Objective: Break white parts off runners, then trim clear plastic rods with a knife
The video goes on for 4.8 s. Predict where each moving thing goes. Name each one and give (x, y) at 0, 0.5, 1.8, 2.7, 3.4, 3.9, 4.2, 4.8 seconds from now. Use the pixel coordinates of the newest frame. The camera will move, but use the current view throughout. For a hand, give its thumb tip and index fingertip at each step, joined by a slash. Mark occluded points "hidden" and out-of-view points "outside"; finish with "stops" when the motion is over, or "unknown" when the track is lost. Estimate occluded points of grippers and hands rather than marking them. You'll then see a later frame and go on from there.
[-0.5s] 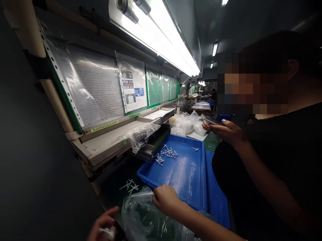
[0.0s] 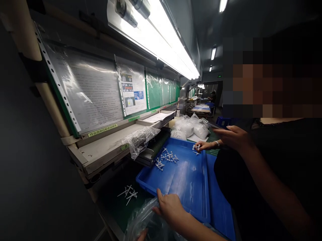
small clear plastic bag of white parts: (146, 222) (152, 221) (156, 217) stops
white plastic runner: hidden hidden (165, 240) outside outside outside outside outside
right hand: (155, 208)/(158, 200) (148, 219)/(147, 209) (176, 201)/(161, 207) (175, 235)/(171, 231) (173, 239)/(171, 240) unknown

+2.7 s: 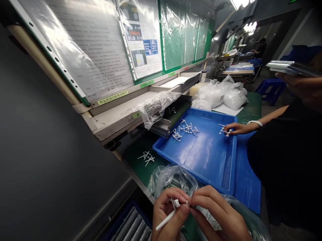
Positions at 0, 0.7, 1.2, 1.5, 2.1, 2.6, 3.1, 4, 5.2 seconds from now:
white plastic runner: (171, 212) (168, 217) (172, 219) (173, 222) (176, 229) (178, 219) (167, 202) (182, 201) (177, 210)
left hand: (187, 207)/(184, 203) (186, 212)/(183, 207) (189, 214)/(183, 206) (192, 218)/(187, 213) (196, 229)/(191, 223) (198, 217)/(193, 206) (180, 193)/(180, 192) (178, 199)/(179, 198) (169, 205)/(177, 191)
right hand: (194, 209)/(191, 207) (192, 213)/(189, 214) unknown

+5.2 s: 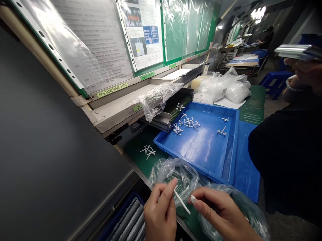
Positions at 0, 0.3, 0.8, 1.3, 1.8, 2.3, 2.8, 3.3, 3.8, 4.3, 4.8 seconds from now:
white plastic runner: (179, 197) (183, 203) (182, 192) (181, 192) (185, 195) (188, 196) (190, 203) (190, 204) (189, 204) (189, 204) (169, 190)
left hand: (171, 194)/(179, 180) (175, 201)/(184, 194) (186, 204)/(192, 196) (184, 203)/(191, 198) (188, 207)/(194, 203) (191, 210)/(198, 206) (191, 211)/(197, 210) (192, 209)/(196, 210) (191, 207)/(194, 209) (192, 209)/(194, 210) (168, 192)/(171, 190)
right hand: (191, 201)/(190, 211) (190, 201)/(187, 208) (194, 202)/(184, 197) (195, 207)/(181, 193) (191, 199)/(193, 218) (195, 199)/(196, 221) (191, 201)/(208, 227) (189, 200)/(202, 221) (190, 197)/(202, 225) (189, 192)/(198, 220) (184, 186)/(193, 200)

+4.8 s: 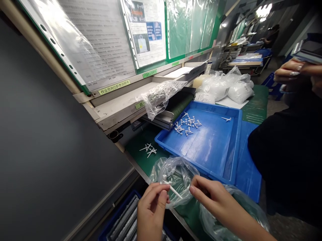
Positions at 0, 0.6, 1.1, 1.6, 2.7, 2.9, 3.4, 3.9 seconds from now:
white plastic runner: (172, 188) (177, 196) (179, 194) (180, 198) (176, 206) (176, 196) (174, 193) (157, 157)
small white plastic part: hidden hidden (182, 183) (184, 190) hidden hidden hidden hidden
left hand: (170, 191)/(173, 188) (172, 191)/(174, 193) (179, 192)/(177, 189) (179, 192)/(178, 190) (180, 197)/(178, 193) (175, 189)/(177, 186) (176, 188)/(178, 189) (157, 157)/(157, 158)
right hand: (186, 184)/(195, 198) (180, 174)/(174, 175) (180, 183)/(180, 187) (181, 186)/(183, 193) (177, 195)/(180, 200) (179, 188)/(183, 193) (178, 184)/(185, 191) (192, 169)/(193, 179)

